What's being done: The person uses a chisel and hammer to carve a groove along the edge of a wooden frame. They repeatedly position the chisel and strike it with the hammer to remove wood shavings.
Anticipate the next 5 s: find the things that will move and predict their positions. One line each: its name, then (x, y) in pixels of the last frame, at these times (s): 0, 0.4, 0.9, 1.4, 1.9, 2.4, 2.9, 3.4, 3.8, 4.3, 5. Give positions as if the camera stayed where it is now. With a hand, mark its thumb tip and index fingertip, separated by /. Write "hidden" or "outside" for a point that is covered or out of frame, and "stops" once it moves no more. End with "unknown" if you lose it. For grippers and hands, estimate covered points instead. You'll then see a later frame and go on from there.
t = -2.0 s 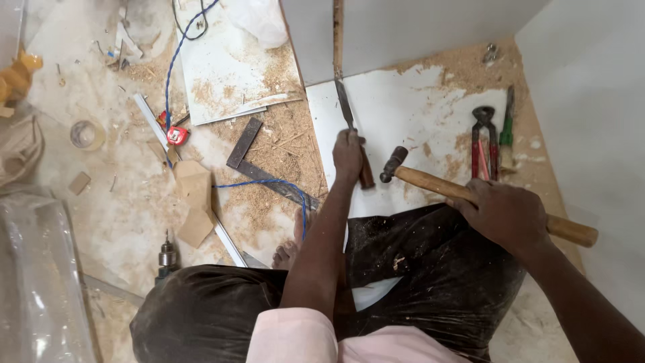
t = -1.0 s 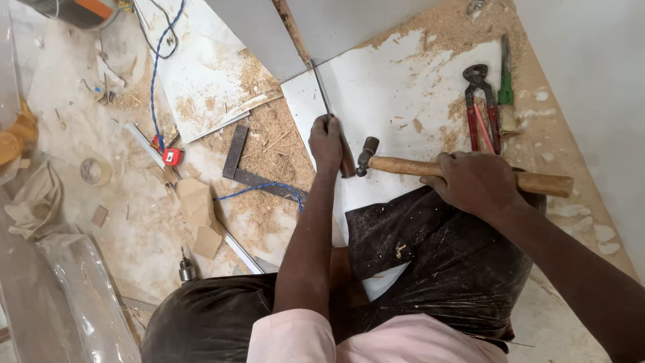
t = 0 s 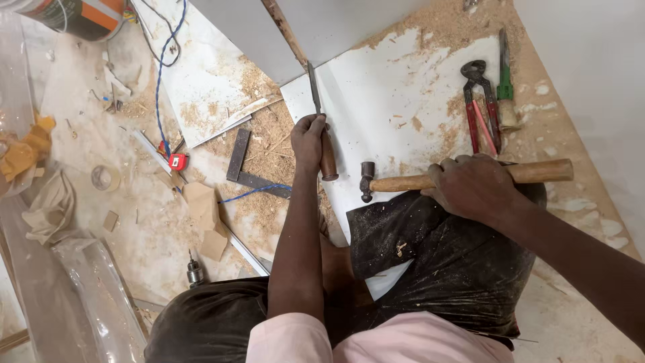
ball-peen hammer with wooden handle: (453, 179) (449, 179) (437, 184) (438, 188) (433, 185) (428, 183) (427, 175) (438, 182) (436, 184) (437, 189) (439, 190)
left hand: (322, 117)/(325, 119) (324, 116)/(326, 115) (334, 119)/(335, 119) stops
right hand: (424, 195)/(448, 177) (425, 194)/(440, 178) (415, 195)/(428, 182) (420, 198)/(424, 185) (417, 193)/(427, 181) (408, 190)/(413, 175) (411, 185)/(422, 174) (422, 190)/(430, 179) (415, 197)/(427, 184) (414, 204)/(426, 188) (420, 201)/(431, 188)

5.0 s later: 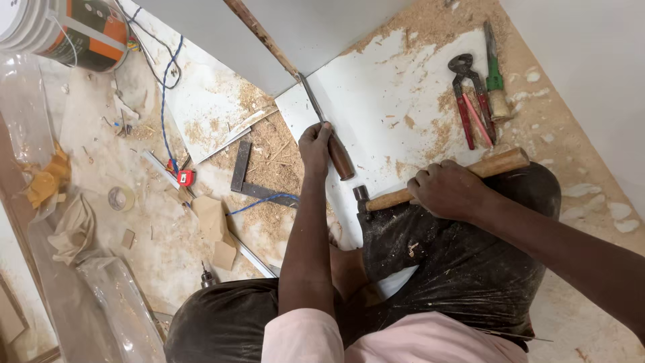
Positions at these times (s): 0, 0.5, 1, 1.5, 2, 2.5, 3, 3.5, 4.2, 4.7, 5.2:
ball-peen hammer with wooden handle: (435, 185) (435, 185) (431, 174) (426, 170) (425, 191) (429, 180) (437, 191) stops
right hand: (418, 198)/(428, 183) (416, 200)/(424, 186) (415, 183)/(423, 172) (408, 187)/(418, 167) (405, 208)/(414, 193) (410, 198)/(425, 182) (411, 209)/(426, 189) stops

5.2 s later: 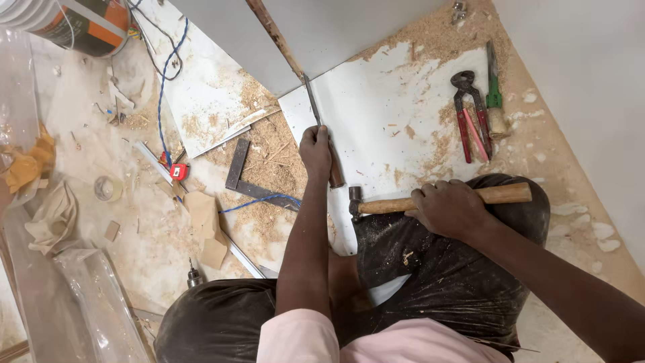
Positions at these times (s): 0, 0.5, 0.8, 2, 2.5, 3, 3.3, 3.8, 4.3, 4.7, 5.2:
ball-peen hammer with wooden handle: (435, 202) (435, 200) (434, 200) (423, 200) (429, 198) (455, 127) (534, 95) (542, 128) (551, 131) (469, 131) (396, 133)
wide chisel with brown handle: (321, 131) (321, 129) (319, 130) hidden hidden (337, 140) (392, 159) (402, 184) stops
chisel with green handle and pale butt: (494, 94) (494, 94) (494, 94) (494, 94) (494, 94) (494, 94) (494, 94) (490, 100) (442, 77) (302, 61) (303, 71)
left hand: (323, 128)/(325, 132) (323, 125)/(326, 128) (322, 125)/(326, 130) (328, 121)/(329, 124) (332, 119)/(333, 123) (343, 136)/(339, 143) (397, 160)/(384, 159) (480, 159)/(502, 138) (447, 82)/(461, 53) (322, 62)/(314, 37) (329, 68)/(326, 47)
right hand: (409, 215)/(428, 200) (407, 214)/(426, 199) (408, 214)/(429, 201) (405, 221)/(419, 202) (410, 216)/(423, 197) (461, 145)/(472, 150) (511, 102)/(512, 106) (524, 142)/(519, 146) (530, 147)/(528, 156) (443, 159)/(447, 155) (392, 162)/(391, 148)

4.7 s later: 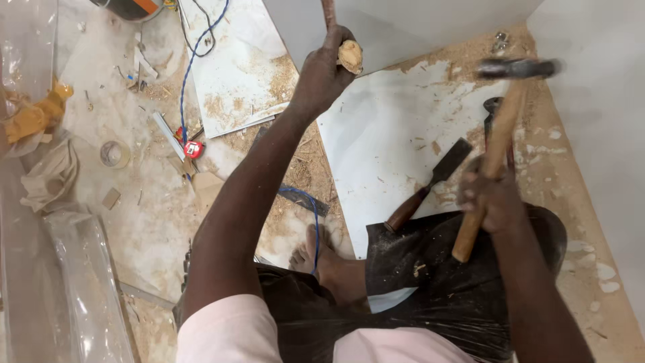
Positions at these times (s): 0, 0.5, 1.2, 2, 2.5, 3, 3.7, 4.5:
ball-peen hammer with wooden handle: (496, 151) (423, 143) (404, 115) (403, 109) (403, 109) (390, 102) (404, 115) (410, 134)
chisel with green handle and pale butt: (343, 56) (339, 67) (332, 72) (337, 70) (332, 57) (330, 63) (332, 71) (345, 69)
left hand: (356, 65)/(352, 40) (362, 72)/(362, 51) (358, 66)/(360, 45) (360, 67)/(364, 48) (356, 54)/(357, 37) (354, 60)/(357, 42) (359, 68)/(360, 40) (352, 68)/(358, 58)
right hand: (465, 177)/(470, 174) (415, 171)/(415, 158) (400, 143)/(410, 142) (400, 136)/(412, 138) (399, 134)/(410, 131) (391, 130)/(406, 128) (397, 143)/(414, 140) (400, 145)/(412, 136)

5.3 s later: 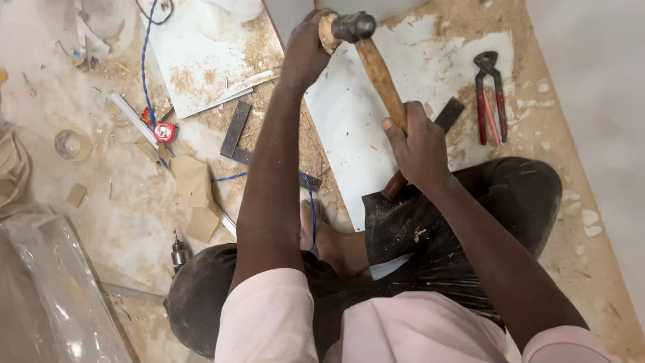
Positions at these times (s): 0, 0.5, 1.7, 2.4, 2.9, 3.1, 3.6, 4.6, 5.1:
ball-peen hammer with wooden handle: (393, 103) (387, 103) (423, 112) (459, 128) (459, 88) (469, 109) (478, 77) (475, 76) (443, 82)
chisel with green handle and pale butt: (326, 33) (325, 52) (362, 62) (374, 60) (367, 52) (369, 47) (371, 47) (368, 38) (372, 31)
left hand: (339, 35)/(341, 20) (335, 41)/(339, 37) (367, 64)/(368, 42) (386, 65)/(382, 48) (387, 58)/(374, 39) (383, 54)/(376, 34) (383, 51)/(377, 33) (379, 38)/(371, 22) (383, 38)/(374, 15)
right hand: (387, 120)/(400, 117) (384, 120)/(399, 117) (418, 140)/(422, 138) (440, 148)/(450, 147) (458, 108)/(470, 100) (446, 109)/(461, 114) (466, 98)/(484, 89) (461, 104)/(470, 96) (438, 106)/(458, 102)

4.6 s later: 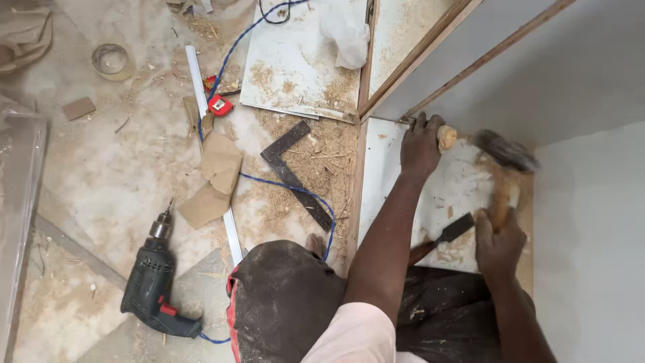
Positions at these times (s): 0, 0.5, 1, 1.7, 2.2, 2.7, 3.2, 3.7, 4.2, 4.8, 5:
ball-peen hammer with wooden handle: (500, 205) (474, 194) (482, 208) (503, 218) (478, 218) (468, 221) (460, 212) (466, 203) (481, 195) (501, 201) (500, 212)
chisel with green handle and pale butt: (431, 131) (435, 129) (440, 122) (446, 139) (426, 142) (418, 144) (414, 144) (425, 135) (436, 128) (430, 101) (414, 110)
left hand: (438, 137)/(441, 123) (439, 138)/(445, 121) (446, 127)/(445, 117) (448, 148)/(458, 129) (425, 154)/(439, 144) (424, 161)/(430, 150) (421, 156)/(428, 146) (429, 147)/(438, 131) (438, 133)/(445, 119) (432, 127)/(425, 117) (426, 121)/(416, 112)
right hand: (484, 216)/(486, 214) (464, 208)/(473, 213) (471, 219)/(474, 223) (489, 223)/(486, 228) (466, 223)/(467, 225) (461, 222)/(471, 217) (457, 222)/(466, 219) (456, 212)/(464, 215) (466, 202)/(474, 210) (479, 211)/(483, 219) (478, 218)/(480, 225)

